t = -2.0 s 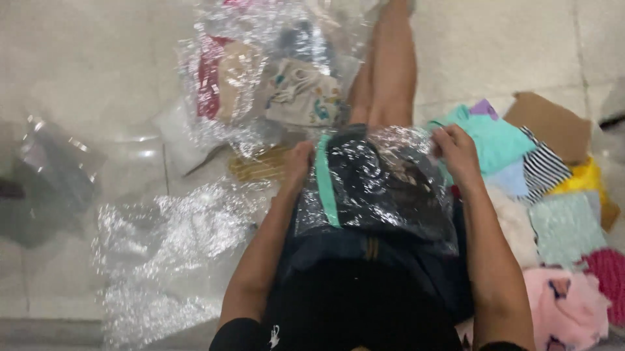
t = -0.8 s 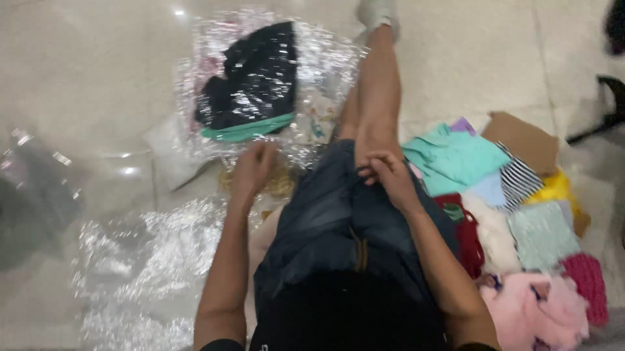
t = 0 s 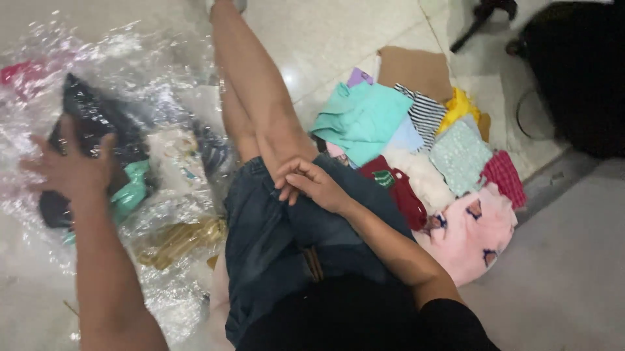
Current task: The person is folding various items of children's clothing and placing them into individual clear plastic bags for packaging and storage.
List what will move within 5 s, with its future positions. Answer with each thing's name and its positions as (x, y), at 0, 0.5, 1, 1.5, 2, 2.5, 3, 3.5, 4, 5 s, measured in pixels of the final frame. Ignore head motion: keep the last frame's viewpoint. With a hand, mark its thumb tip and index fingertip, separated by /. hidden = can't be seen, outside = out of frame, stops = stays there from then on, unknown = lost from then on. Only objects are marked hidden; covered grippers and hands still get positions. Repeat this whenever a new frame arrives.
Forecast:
mint green garment: (361, 119) (361, 119) (358, 124) (328, 141) (287, 187) (291, 189) (234, 181) (279, 216) (283, 206) (276, 222)
left hand: (114, 138)/(65, 120) (99, 169)/(47, 147) (294, 201)/(288, 179) (242, 202)/(250, 183) (246, 208)/(246, 190) (249, 170)/(243, 166) (189, 224)/(121, 214) (247, 245)/(221, 215) (251, 215)/(235, 194) (247, 194)/(251, 186)
right hand: (291, 177)/(281, 175) (360, 134)/(360, 121) (385, 118)/(394, 122) (375, 139)/(376, 120) (320, 152)/(321, 142) (308, 147)/(311, 139) (297, 226)/(305, 220) (331, 218)/(324, 199) (302, 168)/(306, 143) (258, 188)/(255, 162)

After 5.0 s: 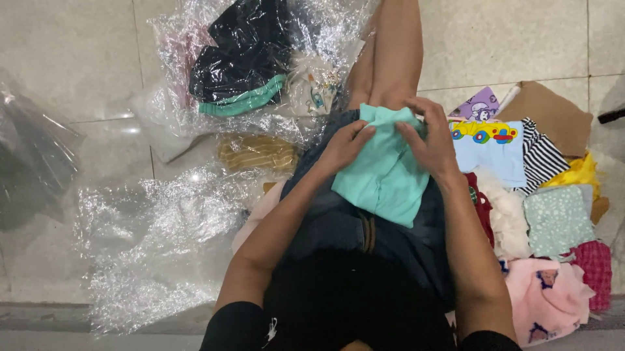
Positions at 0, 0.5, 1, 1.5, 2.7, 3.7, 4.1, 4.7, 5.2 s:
mint green garment: (384, 166) (389, 166) (403, 171) (362, 184) (380, 183) (405, 168) (408, 162) (408, 206) (413, 113)
clear plastic bag: hidden hidden hidden (139, 246) (98, 111) (330, 84) (333, 79) (363, 87) (415, 109)
left hand: (370, 130)/(372, 128) (356, 195)/(359, 190) (358, 172)/(359, 158) (231, 195)/(214, 188) (119, 152)/(114, 152) (341, 108)/(334, 104) (341, 107)/(336, 103) (411, 134)/(406, 122) (445, 167)/(458, 161)
right hand: (394, 125)/(405, 102) (369, 131)/(393, 98) (435, 146)/(446, 132) (409, 176)/(418, 149) (368, 188)/(377, 152) (372, 198)/(366, 155) (384, 169)/(380, 140) (430, 175)/(408, 175) (443, 104)/(419, 101)

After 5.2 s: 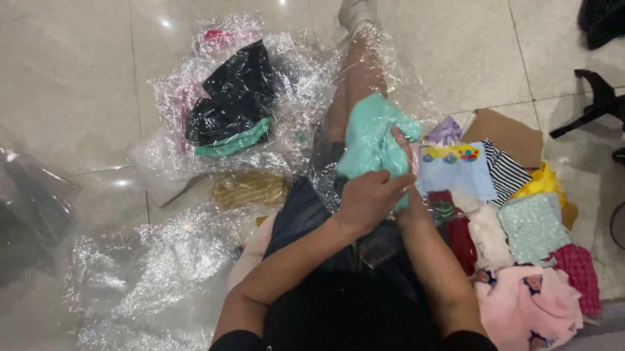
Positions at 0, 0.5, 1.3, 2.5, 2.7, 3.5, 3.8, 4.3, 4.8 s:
mint green garment: (376, 141) (359, 128) (367, 146) (367, 187) (367, 164) (347, 181) (273, 106) (247, 95) (247, 95)
clear plastic bag: (371, 137) (370, 161) (380, 192) (365, 189) (362, 171) (345, 187) (275, 111) (250, 102) (250, 102)
left hand: (403, 183)/(413, 176) (317, 194)/(301, 170) (298, 200)/(306, 195) (311, 175)/(309, 178) (300, 173)/(300, 168) (293, 181)/(290, 184) (240, 164)/(229, 163) (361, 201)/(366, 196) (354, 194)/(361, 192)
right hand: (398, 132)/(380, 132) (415, 218)/(404, 222) (448, 200)/(436, 193) (409, 173)/(411, 168) (429, 168)/(427, 164) (393, 185)/(399, 175) (405, 126)/(415, 105) (415, 163)/(412, 153) (463, 178)/(487, 172)

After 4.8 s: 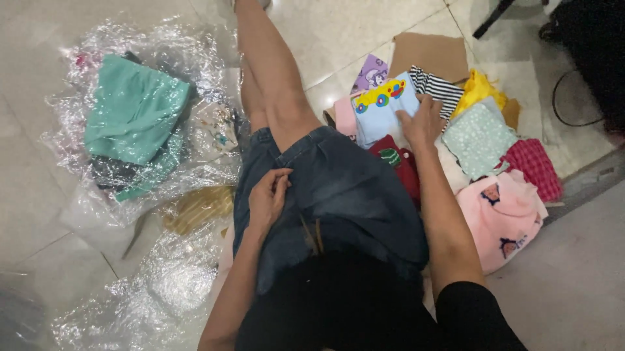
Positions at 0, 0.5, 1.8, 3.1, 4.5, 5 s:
light blue shirt with yellow car print: (385, 110) (384, 104) (256, 141) (289, 174) (287, 169) (283, 173)
left hand: (284, 176)/(291, 171) (283, 178)/(291, 173) (237, 160)/(268, 146) (253, 182)/(240, 163) (235, 182)/(212, 176) (239, 191)/(224, 188)
right hand: (399, 112)/(419, 97) (403, 104)/(416, 99) (261, 166)/(250, 141) (317, 144)/(330, 130) (331, 135)/(342, 125) (334, 139)/(332, 131)

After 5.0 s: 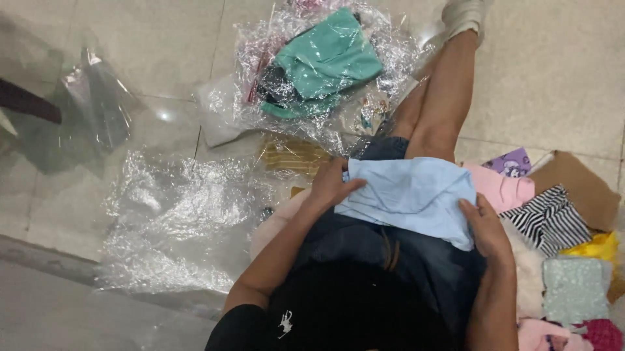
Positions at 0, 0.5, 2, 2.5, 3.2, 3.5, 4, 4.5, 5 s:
light blue shirt with yellow car print: (410, 198) (405, 168) (432, 186) (442, 193) (458, 201) stops
clear plastic bag: hidden hidden (178, 233) (168, 235) (329, 181) (385, 197) (392, 182) (386, 179) (403, 170)
left hand: (363, 184)/(348, 172) (375, 163)/(369, 149) (253, 225)/(238, 227) (237, 222)/(231, 224) (277, 147)/(275, 147) (410, 193)/(417, 175) (426, 233)/(421, 181) (421, 223)/(423, 184) (425, 215)/(433, 190)
right hand: (463, 204)/(461, 195) (449, 183)/(457, 172) (454, 195)/(457, 190) (466, 205)/(464, 197) (486, 235)/(500, 210) (416, 230)/(421, 196) (437, 210)/(425, 190) (423, 221)/(425, 197) (448, 205)/(433, 201)

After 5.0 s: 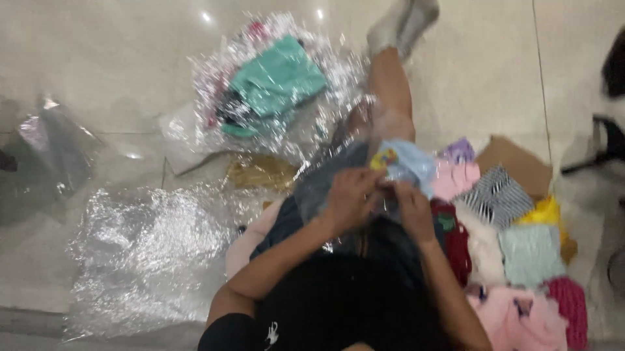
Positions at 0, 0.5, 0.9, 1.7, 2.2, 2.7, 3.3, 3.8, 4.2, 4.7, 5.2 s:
light blue shirt with yellow car print: (405, 168) (405, 168) (405, 168) (405, 168) (405, 168) (405, 168) (400, 185) (520, 226) (420, 207) (391, 143) (384, 121)
clear plastic bag: (356, 161) (381, 163) (376, 150) (434, 126) (347, 124) (382, 144) (383, 127) (384, 124) (405, 138) (401, 155) (384, 164)
left hand: (380, 198)/(383, 175) (389, 203)/(397, 173) (404, 214)/(403, 163) (321, 187)/(340, 142) (333, 196)/(346, 190) (366, 175)/(373, 138) (359, 143)/(374, 127) (384, 155)/(395, 137) (418, 161)/(420, 153) (427, 200)/(428, 188) (313, 181)/(323, 153)
right hand: (397, 186)/(385, 186) (435, 185)/(427, 179) (419, 195)/(408, 189) (427, 139)/(427, 120) (371, 126)/(366, 119) (369, 168)/(365, 162) (407, 190)/(420, 181) (519, 238)/(517, 218) (427, 213)/(427, 202) (402, 201)/(387, 191) (459, 237)/(442, 229)

